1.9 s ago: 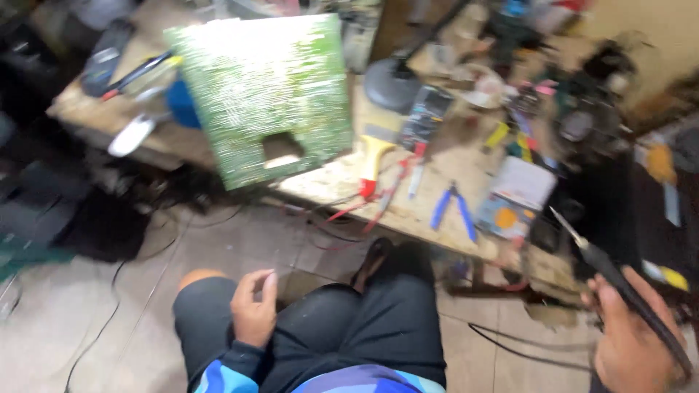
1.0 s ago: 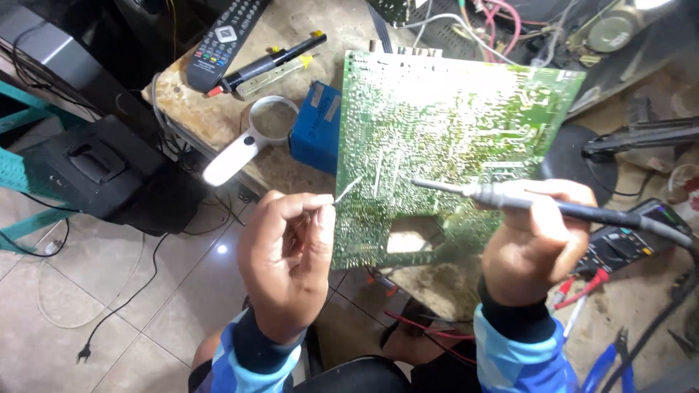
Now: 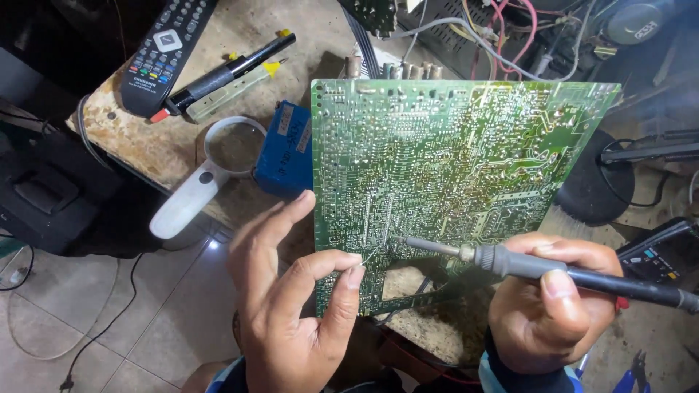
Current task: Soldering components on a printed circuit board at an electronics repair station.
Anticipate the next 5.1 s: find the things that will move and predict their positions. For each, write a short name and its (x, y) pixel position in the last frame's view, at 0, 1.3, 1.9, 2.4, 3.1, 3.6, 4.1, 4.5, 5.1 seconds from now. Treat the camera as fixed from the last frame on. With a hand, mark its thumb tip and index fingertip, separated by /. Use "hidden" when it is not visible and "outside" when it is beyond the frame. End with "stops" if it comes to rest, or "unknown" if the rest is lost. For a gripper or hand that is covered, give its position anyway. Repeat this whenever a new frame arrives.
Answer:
soldering iron: (532, 267) (519, 279) (526, 275) (524, 271) (523, 269) (523, 269) (530, 270) (526, 267) (525, 267)
piece of solder wire: (370, 255) (364, 243) stops
left hand: (353, 268)/(354, 258) (345, 254)/(349, 248) (345, 252)/(347, 246) stops
right hand: (553, 282)/(546, 258) (541, 293)/(540, 267) (551, 283)/(541, 267) (547, 279)/(540, 264) (546, 277)/(542, 259) (543, 277)/(539, 260) (553, 280)/(548, 260) (545, 274)/(541, 258) (545, 275)/(540, 257)

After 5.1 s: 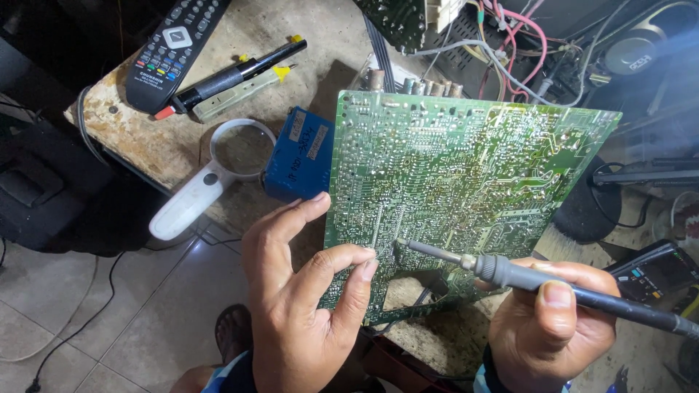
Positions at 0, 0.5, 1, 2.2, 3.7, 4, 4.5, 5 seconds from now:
right hand: (554, 289)/(546, 272) (552, 288)/(546, 272) (570, 294)/(559, 274) (553, 283)/(546, 267) stops

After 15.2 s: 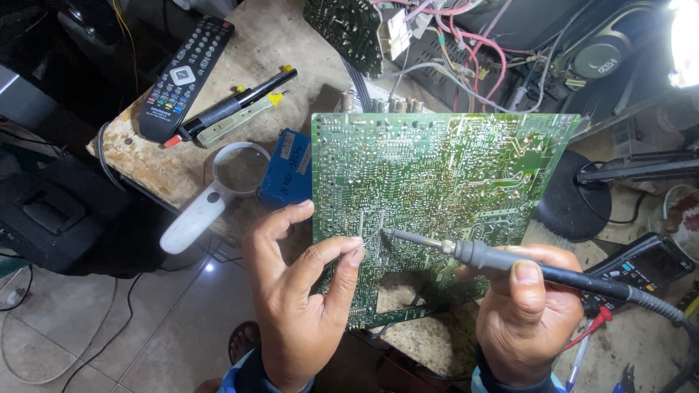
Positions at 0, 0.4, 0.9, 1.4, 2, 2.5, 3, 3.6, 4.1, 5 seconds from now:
soldering iron: (508, 262) (508, 261) (507, 261) (528, 267) (523, 267) (516, 268) (508, 267) stops
piece of solder wire: (371, 237) (372, 236) (372, 234) (364, 252) (343, 234) (347, 239) (361, 235) (360, 234) stops
left hand: (357, 251)/(355, 241) (358, 250)/(356, 240) (356, 249)/(355, 239) (329, 247)/(340, 234) (316, 245)/(320, 220) (328, 241)/(325, 233) (334, 240)/(335, 234) (334, 242)/(335, 233) stops
right hand: (525, 270)/(519, 255) (524, 269)/(516, 255) (524, 268)/(517, 255) (548, 273)/(544, 257) (543, 276)/(542, 258) (535, 277)/(533, 258) (525, 277)/(525, 259) stops

